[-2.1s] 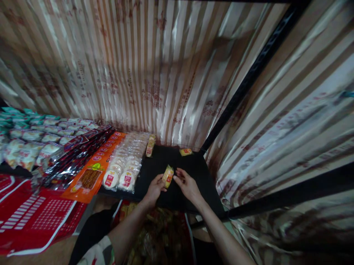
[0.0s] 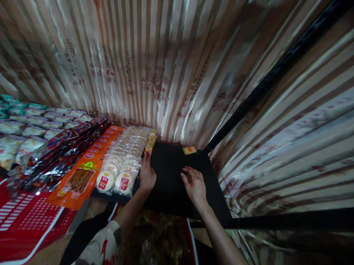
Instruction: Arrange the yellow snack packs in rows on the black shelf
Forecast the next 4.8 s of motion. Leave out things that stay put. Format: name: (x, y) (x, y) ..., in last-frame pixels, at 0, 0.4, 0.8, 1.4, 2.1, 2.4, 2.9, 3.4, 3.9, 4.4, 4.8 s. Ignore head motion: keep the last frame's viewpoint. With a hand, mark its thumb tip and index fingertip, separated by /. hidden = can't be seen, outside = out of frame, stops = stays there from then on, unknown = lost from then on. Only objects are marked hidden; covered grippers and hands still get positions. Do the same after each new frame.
yellow snack pack: (187, 186) (183, 187) (168, 178) (166, 177) (150, 159) (148, 156) stops
left hand: (150, 169)/(151, 156) (154, 174)/(159, 166) (166, 183)/(167, 175) (161, 183)/(158, 170) (153, 183)/(154, 171) (152, 176)/(153, 164) (151, 174)/(151, 160) stops
right hand: (183, 174)/(182, 170) (185, 190)/(184, 183) (174, 178)/(169, 177) (166, 180)/(163, 171) (151, 158)/(151, 151) (150, 154)/(151, 147) (150, 155)/(151, 150) (150, 150)/(151, 145) (151, 144)/(152, 140) unknown

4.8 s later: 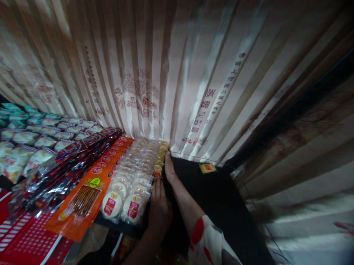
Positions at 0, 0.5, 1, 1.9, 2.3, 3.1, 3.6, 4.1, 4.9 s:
yellow snack pack: (207, 168) (208, 167) (191, 187) (172, 182) (163, 181) (156, 179) stops
left hand: (163, 199)/(163, 182) (163, 198)/(164, 182) (163, 197)/(164, 184) (169, 200)/(167, 184) (168, 205)/(170, 190) (164, 197)/(161, 182) (164, 197)/(163, 181) (167, 198)/(165, 183) (167, 201)/(169, 186)

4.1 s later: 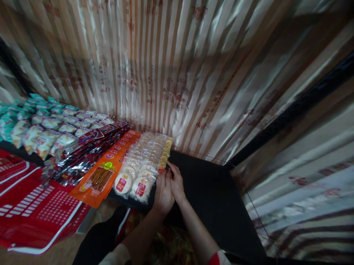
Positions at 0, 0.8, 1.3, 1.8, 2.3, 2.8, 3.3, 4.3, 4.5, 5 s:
yellow snack pack: hidden hidden hidden hidden (163, 252) outside (168, 251) (162, 178) (161, 175) (159, 174)
left hand: (171, 184)/(170, 172) (171, 186)/(173, 174) (174, 196)/(182, 192) outside outside outside outside (164, 198)/(160, 185) (164, 195)/(160, 182) (163, 193)/(160, 181)
right hand: (169, 172)/(166, 163) (169, 175)/(166, 168) (189, 200)/(186, 190) (176, 251)/(171, 234) outside/(168, 255) outside outside (166, 184)/(165, 178) (164, 181)/(164, 176) (162, 180)/(163, 173)

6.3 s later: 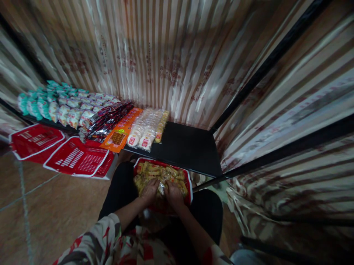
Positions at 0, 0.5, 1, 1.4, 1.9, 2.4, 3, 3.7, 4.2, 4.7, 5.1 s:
yellow snack pack: hidden (161, 188) (160, 178) (160, 171) (164, 150) (160, 139) (159, 139) (159, 138) (157, 141) stops
left hand: (156, 192)/(160, 182) (158, 190)/(162, 181) (158, 179)/(159, 175) (159, 171)/(160, 167) (157, 157)/(158, 152) (159, 150)/(160, 143) (158, 147)/(160, 142) (158, 147)/(158, 142) (157, 148)/(159, 144) (157, 179)/(162, 176) (163, 188)/(165, 180)
right hand: (166, 188)/(166, 181) (166, 187)/(165, 180) (165, 181)/(163, 178) (163, 176)/(164, 173) (165, 153)/(165, 150) (162, 142)/(162, 140) (161, 142)/(162, 137) (160, 141)/(164, 133) (160, 144)/(164, 136) (164, 170)/(161, 168) (169, 184)/(165, 179)

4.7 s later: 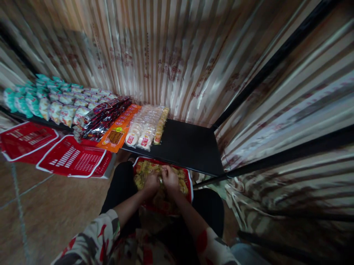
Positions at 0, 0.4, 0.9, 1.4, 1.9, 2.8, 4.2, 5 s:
yellow snack pack: hidden hidden (165, 182) (165, 172) (163, 148) (158, 141) stops
left hand: (157, 179)/(162, 176) (163, 188)/(165, 179) (161, 180)/(163, 179) (160, 168)/(163, 168) (157, 157)/(160, 151) (154, 155)/(158, 146) (156, 163)/(161, 160) (163, 191)/(167, 187)
right hand: (164, 170)/(161, 168) (169, 184)/(165, 179) (169, 183)/(165, 177) (168, 178)/(167, 171) (165, 152)/(165, 147) (159, 143)/(161, 138) (166, 154)/(165, 153) (173, 192)/(169, 191)

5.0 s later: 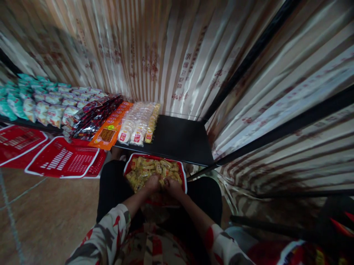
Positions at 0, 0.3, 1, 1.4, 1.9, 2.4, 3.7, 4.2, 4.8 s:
yellow snack pack: hidden (162, 181) (168, 172) (175, 162) (174, 129) (169, 114) (164, 110) stops
left hand: (158, 184)/(162, 180) (157, 181)/(162, 178) (164, 168)/(166, 162) (171, 157)/(175, 150) (172, 131)/(173, 127) (169, 119)/(169, 118) unknown

